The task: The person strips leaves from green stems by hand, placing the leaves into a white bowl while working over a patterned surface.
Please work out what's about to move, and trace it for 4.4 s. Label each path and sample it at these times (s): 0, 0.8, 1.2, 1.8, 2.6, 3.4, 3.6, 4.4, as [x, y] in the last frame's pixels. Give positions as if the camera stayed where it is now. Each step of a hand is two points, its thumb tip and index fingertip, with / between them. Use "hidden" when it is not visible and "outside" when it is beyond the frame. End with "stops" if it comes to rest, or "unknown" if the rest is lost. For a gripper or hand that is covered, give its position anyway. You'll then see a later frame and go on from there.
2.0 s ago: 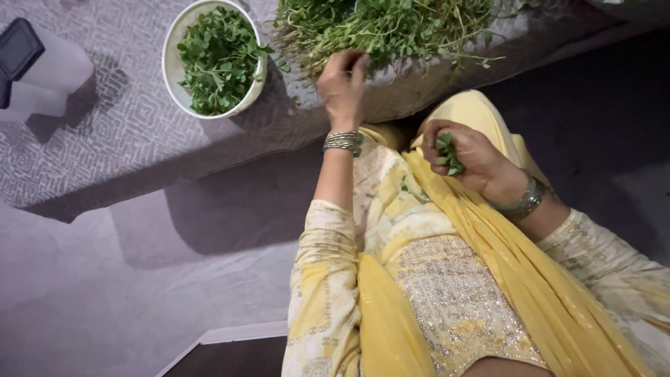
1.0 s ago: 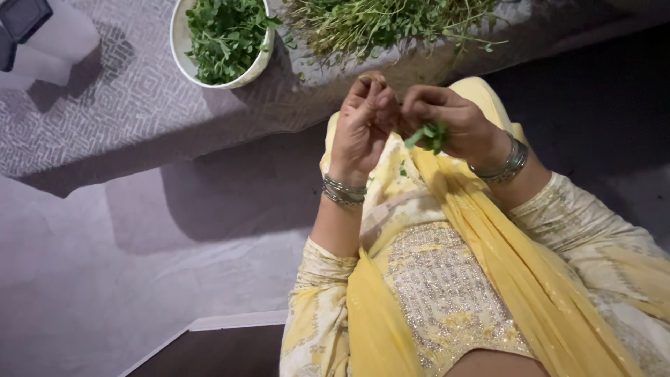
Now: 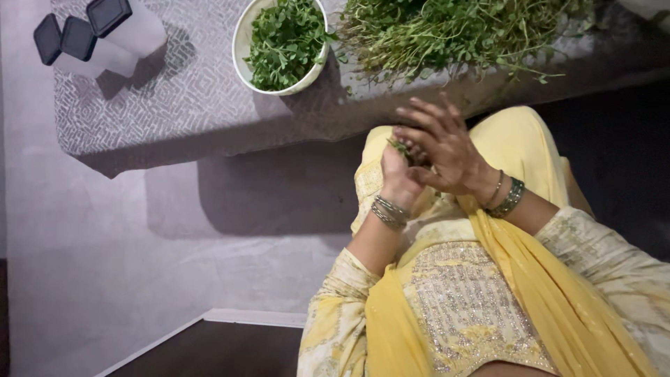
handful of green leaves: [402, 148] [293, 48] hidden hidden hidden hidden hidden hidden
thin bunch of leafy green stems: hidden hidden hidden hidden [402, 42] [370, 4] [377, 7] [367, 41]
left hand: [392, 122]/[407, 128] [312, 51]/[298, 46] [402, 64]/[387, 51] [404, 75]/[404, 50] [401, 58]/[401, 43] [351, 3]/outside [364, 9]/outside [338, 47]/[344, 37]
right hand: [406, 166]/[399, 133] [440, 123]/[440, 103] [452, 59]/[443, 49] [453, 47]/[450, 50] [442, 67]/[441, 62] [423, 62]/[426, 28] [435, 50]/[430, 27] [481, 39]/[473, 39]

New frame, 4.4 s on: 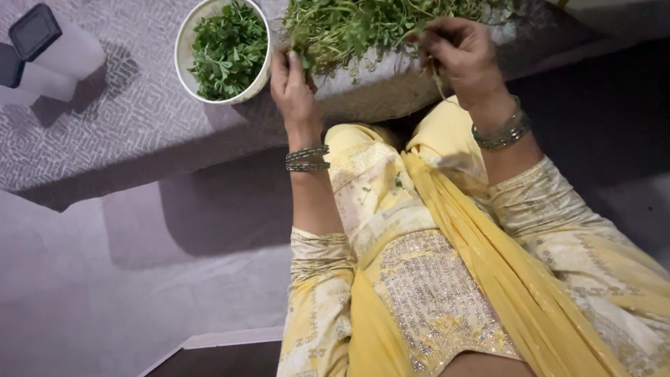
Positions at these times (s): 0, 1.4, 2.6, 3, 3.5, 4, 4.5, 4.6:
thin bunch of leafy green stems: [319, 44] [368, 61] [385, 69] [359, 71] [387, 80] [410, 88] [400, 85] [403, 87]
left hand: [290, 53]/[296, 42] [358, 84]/[355, 64] [368, 89]/[376, 89] [343, 93]/[352, 96] [372, 94]/[382, 87] [385, 95]/[391, 93] [371, 101]/[378, 96] [369, 99]/[377, 94]
right hand: [426, 34]/[419, 35] [385, 87]/[399, 58] [494, 16]/[507, 5] [452, 65]/[450, 57] [404, 90]/[406, 85] [408, 92]/[408, 86] [479, 37]/[479, 36] [485, 38]/[487, 35]

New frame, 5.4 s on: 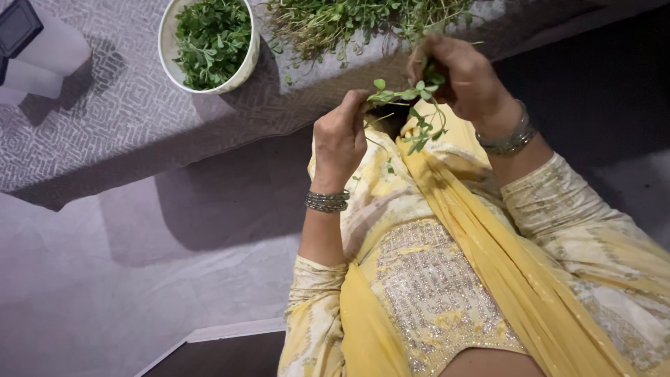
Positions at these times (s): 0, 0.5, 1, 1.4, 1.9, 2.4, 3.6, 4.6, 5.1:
thin bunch of leafy green stems: [403, 101] [382, 101] [352, 102] [314, 120] [255, 137] [271, 126] [347, 20] hidden hidden
left hand: [363, 103]/[365, 95] [342, 98]/[346, 88] [312, 105]/[318, 95] [286, 134]/[289, 124] [245, 147]/[247, 139] [266, 134]/[275, 133] [341, 34]/[339, 19] [341, 25]/[343, 8] [342, 23]/[343, 6]
right hand: [437, 36]/[423, 74] [398, 74]/[380, 94] [369, 95]/[356, 99] [347, 108]/[329, 117] outside [267, 48]/outside unknown

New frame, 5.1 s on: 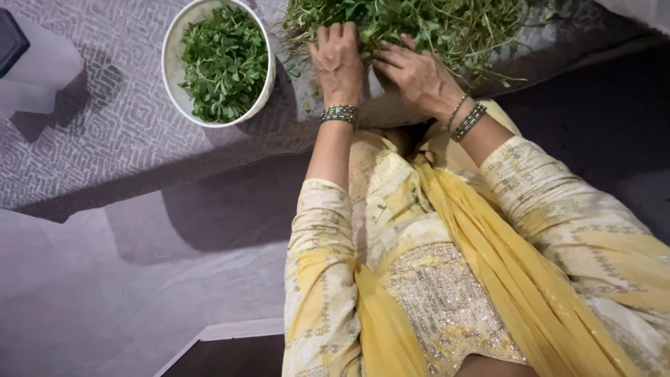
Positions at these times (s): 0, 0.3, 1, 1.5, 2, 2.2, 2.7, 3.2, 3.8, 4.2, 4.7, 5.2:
thick bunch of leafy green stems: hidden [334, 35] [349, 30] [325, 9] [314, 16] [332, 29] [332, 56] [356, 60] [328, 74] [337, 82] [347, 81] [337, 89]
left hand: [348, 43]/[350, 26] [328, 43]/[322, 22] [340, 31]/[336, 15] [308, 16]/outside [301, 29]/[308, 21] [317, 47]/[325, 42] [315, 78]/[316, 68] [345, 84]/[341, 76] [327, 100]/[334, 93] [334, 105]/[347, 103] [347, 106]/[359, 101] [339, 114]/[354, 109]
right hand: [399, 73]/[376, 61] [406, 75]/[380, 60] [396, 73]/[373, 61] [383, 69]/[359, 44] [376, 80]/[358, 65] [327, 160]/[336, 157] [324, 152]/[331, 154] [453, 51]/[405, 93] [470, 54]/[458, 78] [412, 100]/[419, 110] [406, 78]/[398, 67] [368, 153]/[375, 145]

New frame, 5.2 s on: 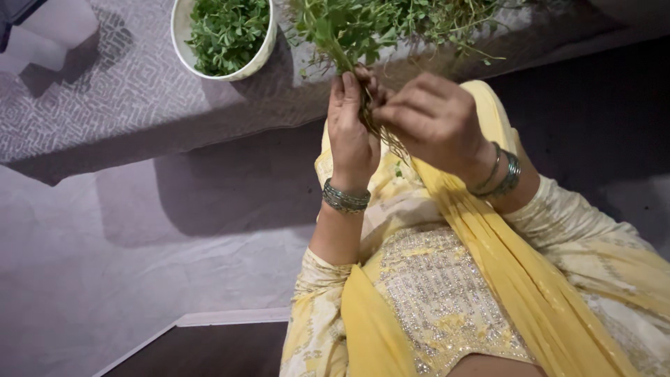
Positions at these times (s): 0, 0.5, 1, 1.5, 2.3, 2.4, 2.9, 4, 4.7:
thick bunch of leafy green stems: [345, 54] [369, 62] [399, 67] [404, 81] [410, 104] [415, 107] [410, 124] [418, 122] [420, 107]
left hand: [347, 80]/[362, 76] [356, 90]/[372, 102] [379, 98]/[388, 107] [367, 104]/[382, 124] [375, 113]/[385, 133] [380, 116]/[394, 133] [381, 117]/[387, 139] [396, 114]/[397, 128] [393, 108]/[392, 138]
right hand: [375, 116]/[381, 108] [398, 92]/[400, 77] [398, 98]/[398, 85] [452, 77]/[439, 88] [503, 9]/[482, 37] [461, 40]/[440, 46] [436, 105]/[421, 121] [411, 120]/[396, 125] [513, 74]/[512, 114]

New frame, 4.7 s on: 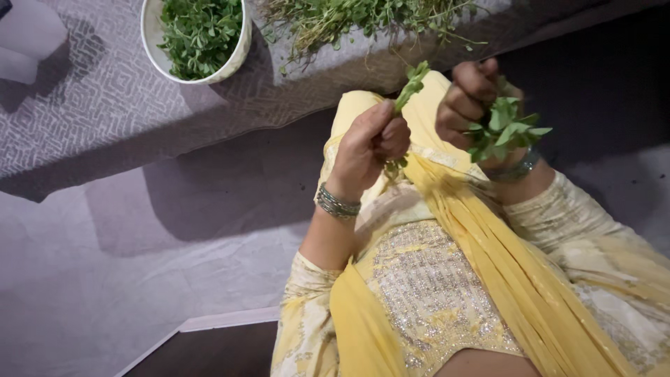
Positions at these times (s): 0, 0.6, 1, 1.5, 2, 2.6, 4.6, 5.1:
cluster of green leaves: [505, 130] [508, 123] [484, 111] [496, 115] [384, 122] [368, 137] hidden hidden
right hand: [492, 64]/[494, 104] [505, 54]/[507, 100] [475, 52]/[482, 90] [487, 59]/[496, 97] [401, 78]/[393, 95] [355, 128]/[347, 100] outside outside

